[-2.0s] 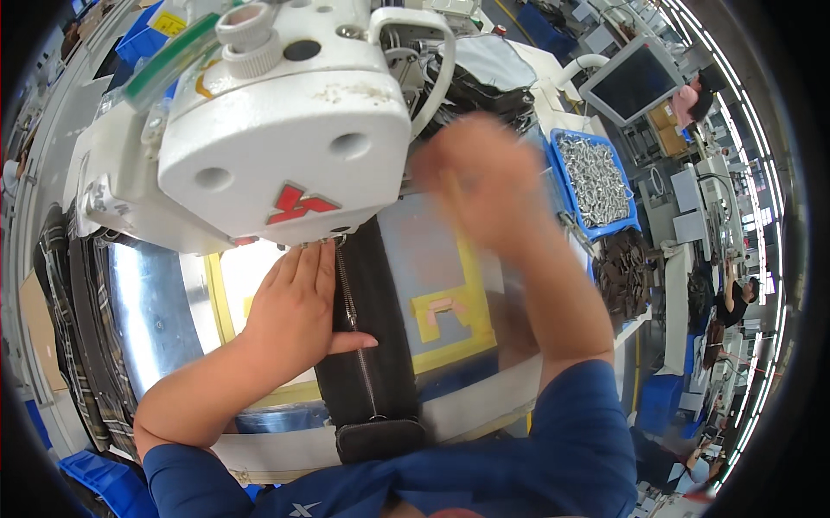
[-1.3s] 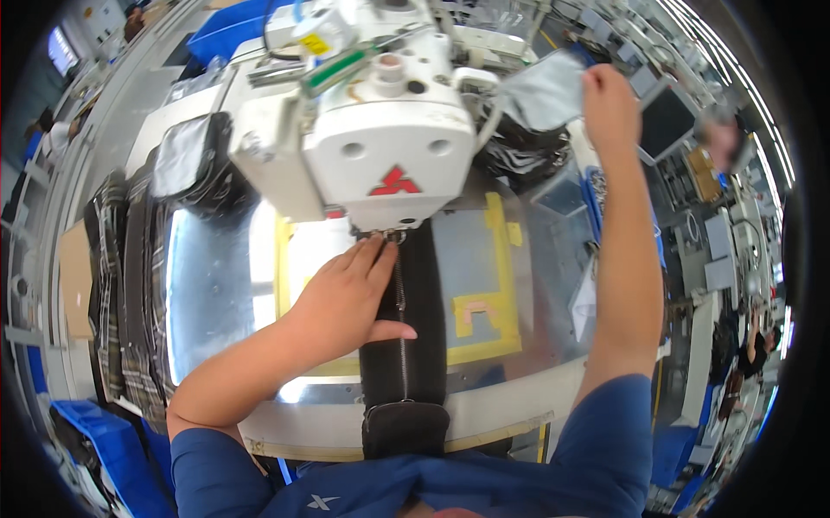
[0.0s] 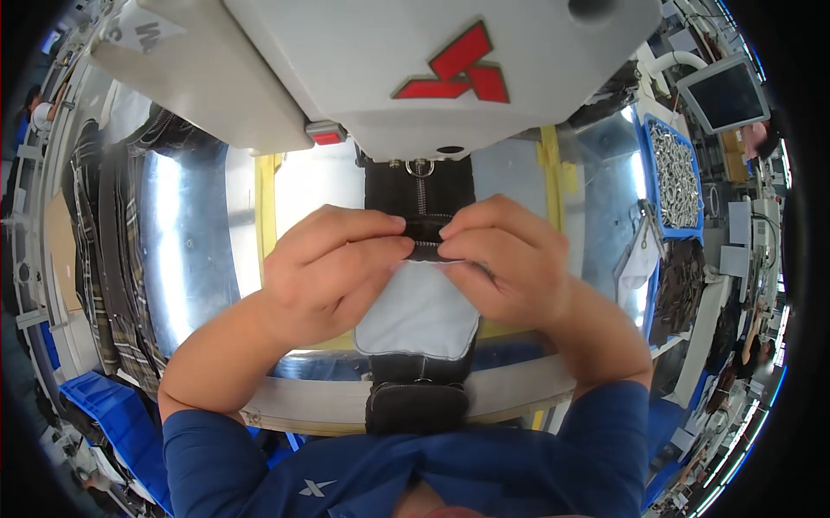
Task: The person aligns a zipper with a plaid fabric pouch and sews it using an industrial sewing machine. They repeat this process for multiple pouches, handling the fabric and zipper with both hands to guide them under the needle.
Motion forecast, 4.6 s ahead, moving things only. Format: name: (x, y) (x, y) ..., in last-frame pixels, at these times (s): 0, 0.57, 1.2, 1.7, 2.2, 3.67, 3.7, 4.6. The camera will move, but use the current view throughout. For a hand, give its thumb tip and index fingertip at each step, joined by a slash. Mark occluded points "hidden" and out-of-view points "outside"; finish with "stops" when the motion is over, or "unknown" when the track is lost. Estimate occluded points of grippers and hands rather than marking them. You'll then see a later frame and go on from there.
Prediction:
dark zipper panel with end pocket: (420, 365) (419, 367) (419, 371) (418, 376) (423, 336) (419, 309) (419, 308) (435, 303)
gray-lined fabric pocket piece: (418, 308) (421, 305) (417, 304) (416, 304) (416, 241) (414, 221) (413, 220) (435, 217)
left hand: (385, 257)/(401, 245) (395, 264)/(403, 244) (397, 257)/(399, 244) (397, 249)/(400, 244) (383, 168)/(361, 169) (374, 163)/(366, 136) (375, 163)/(367, 137) (369, 175)/(363, 156)
right hand: (443, 264)/(447, 250) (434, 259)/(439, 246) (429, 245)/(431, 236) (430, 243)/(435, 235) (438, 164)/(440, 161) (435, 155)/(452, 160) (435, 155)/(453, 159) (446, 148)/(459, 149)

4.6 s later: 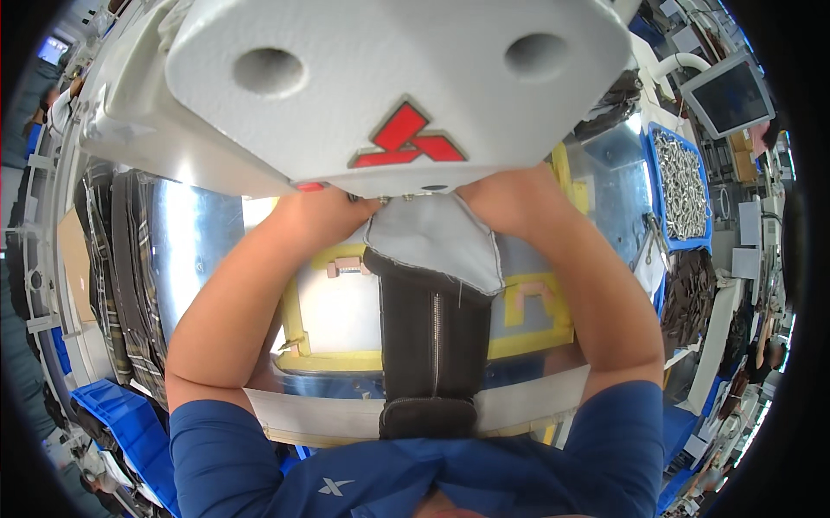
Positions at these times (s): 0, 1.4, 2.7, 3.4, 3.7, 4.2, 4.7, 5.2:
dark zipper panel with end pocket: (436, 324) (435, 335) (409, 337) (414, 337) (430, 337) (431, 350) (458, 389) (658, 498)
gray-lined fabric pocket piece: (433, 241) (449, 254) (423, 253) (426, 247) (441, 244) (433, 225) (462, 244) (723, 332)
left hand: (371, 198)/(365, 179) (391, 315)/(407, 259) (380, 310)/(384, 257) (382, 317)/(404, 244) (401, 318)/(431, 246) (402, 434)/(440, 410) (392, 447)/(411, 443) (396, 449)/(422, 457)
right hand: (444, 171)/(458, 171) (449, 173)/(463, 174) (443, 174)/(436, 164) (443, 169)/(439, 159) (459, 170)/(462, 167) (454, 169)/(464, 169) (492, 298)/(503, 271) (739, 356)/(742, 342)

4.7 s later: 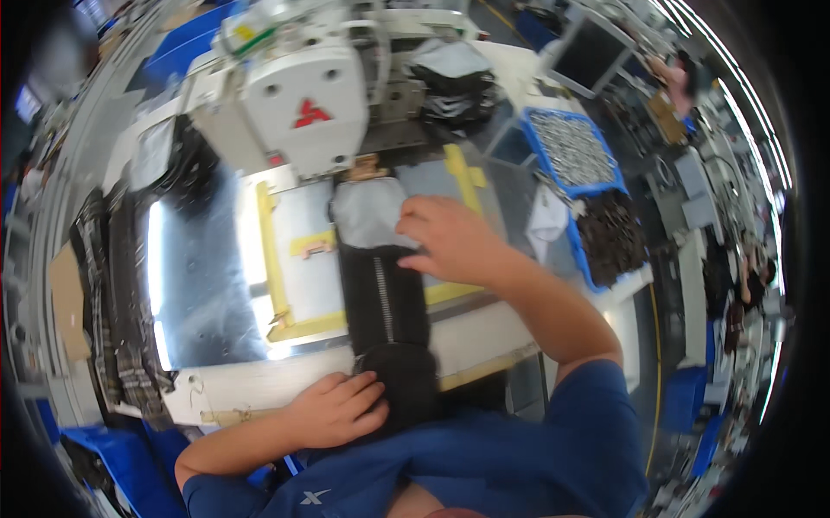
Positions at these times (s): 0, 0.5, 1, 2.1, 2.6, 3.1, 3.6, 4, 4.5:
dark zipper panel with end pocket: (384, 298) (618, 333) (585, 346) (575, 344) hidden hidden hidden hidden hidden
gray-lined fabric pocket piece: (373, 214) (656, 238) (627, 322) hidden hidden hidden hidden hidden hidden
plaid and black zipper panel: hidden hidden hidden (126, 275) (129, 301) (331, 199) (343, 267) (354, 278) (355, 282)
left hand: (365, 414)/(381, 405) (356, 382)/(377, 378) (400, 484)/(412, 461) (132, 301)/(125, 303) (109, 289)/(119, 264) (246, 188)/(266, 151) (344, 243)/(350, 219) (365, 292)/(369, 264) (368, 305)/(367, 281)
right hand: (406, 250)/(408, 227) (685, 248)/(684, 238) (627, 331)/(627, 340) (649, 244)/(646, 242) (522, 244)/(522, 241) (346, 330)/(328, 291) (355, 213)/(347, 184) (370, 241)/(350, 191) (357, 255)/(339, 197)

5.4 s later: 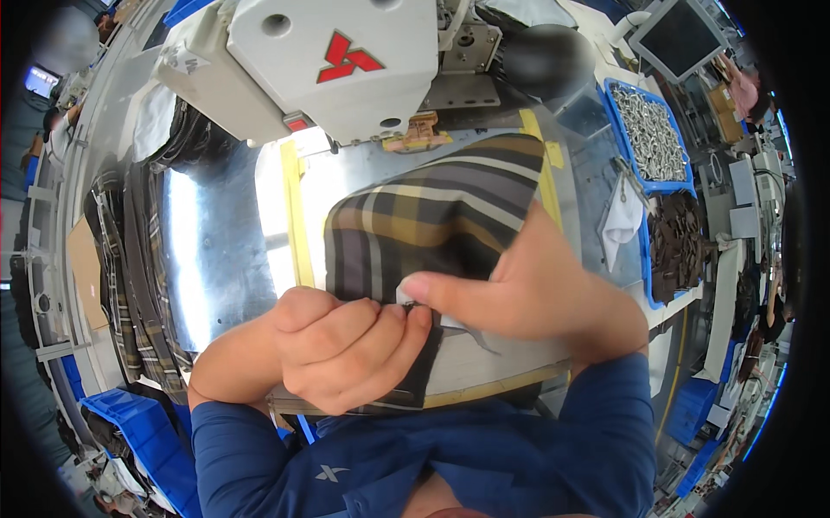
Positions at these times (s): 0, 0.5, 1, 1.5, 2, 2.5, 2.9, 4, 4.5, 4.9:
plaid and black zipper panel: (421, 265) (418, 257) (408, 293) (405, 306) (413, 329) (400, 330) (398, 334) (402, 319) (399, 292) (437, 266)
left hand: (383, 325)/(416, 318) (384, 318)/(401, 330) (371, 310)/(384, 315) (392, 340)/(394, 351) (385, 316)/(383, 334) (359, 363)/(348, 311) (350, 332)/(357, 314) (406, 274)/(400, 243) (398, 209)/(399, 211) (424, 250)/(411, 178)
right hand: (416, 285)/(402, 227) (402, 271)/(393, 214) (461, 299)/(423, 209) (446, 306)/(419, 289) (437, 349)/(425, 301) (452, 321)/(439, 303) (447, 328)/(436, 312) (424, 261)/(426, 243) (415, 209)/(420, 213) (439, 162)/(461, 165)

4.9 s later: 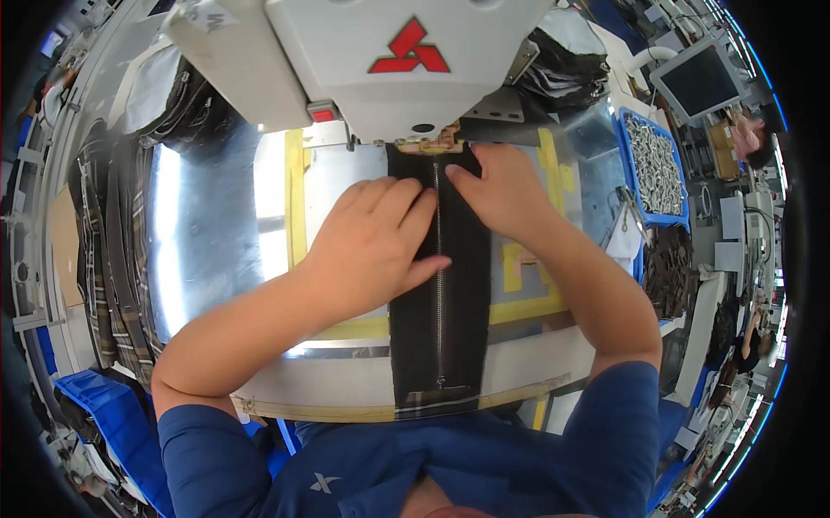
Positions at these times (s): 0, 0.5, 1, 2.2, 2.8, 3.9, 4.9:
small brown fabric tab: hidden hidden hidden hidden (658, 261) (447, 177) (437, 176)
left hand: (429, 261)/(425, 185) (437, 279)/(435, 181) (436, 282)/(437, 181) (432, 281)/(434, 182) (418, 270)/(428, 179) (447, 281)/(450, 214) (440, 280)/(439, 204)
right hand: (454, 171)/(474, 176) (457, 175)/(474, 160) (444, 224)/(446, 172) (447, 225)/(448, 171) (655, 265)/(660, 258) (467, 192)/(455, 176) (459, 196)/(451, 183)

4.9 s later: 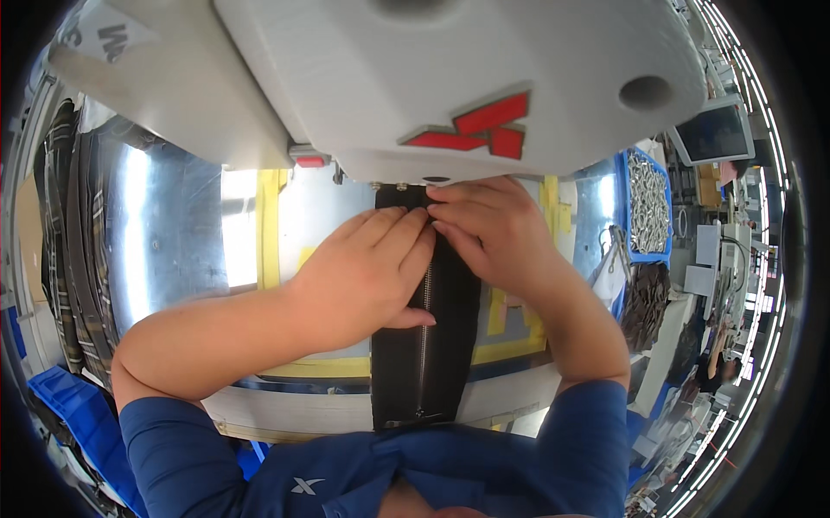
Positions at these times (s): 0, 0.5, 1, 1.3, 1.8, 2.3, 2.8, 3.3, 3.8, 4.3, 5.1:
plaid and black zipper panel: (427, 308) (425, 306) (424, 310) (398, 308) (396, 307) (397, 307) (393, 306) (426, 308) (423, 309) (423, 315) (426, 317)
small brown fabric tab: (425, 201) (423, 201) (425, 201) (399, 185) (398, 189) (400, 189) (395, 192) (422, 199) (422, 199) (422, 199) hidden
metal D-ring: hidden hidden hidden hidden hidden hidden hidden hidden (635, 201) (475, 197) (396, 194)
left hand: (419, 316)/(425, 238) (408, 316)/(418, 220) (403, 314)/(415, 219) (390, 302)/(391, 206) (389, 305)/(383, 209) (391, 305)/(386, 211) (385, 305)/(381, 207) (406, 305)/(409, 216) (407, 296)/(409, 217) (412, 300)/(420, 237) (417, 301)/(426, 233)
right hand: (447, 228)/(441, 214) (441, 233)/(437, 221) (445, 234)/(441, 221) (423, 225)/(417, 205) (418, 227)/(408, 205) (424, 233)/(409, 201) (422, 238)/(412, 213) (474, 236)/(468, 208) (634, 211)/(635, 198) (498, 204)/(496, 190) (446, 217)/(417, 199)

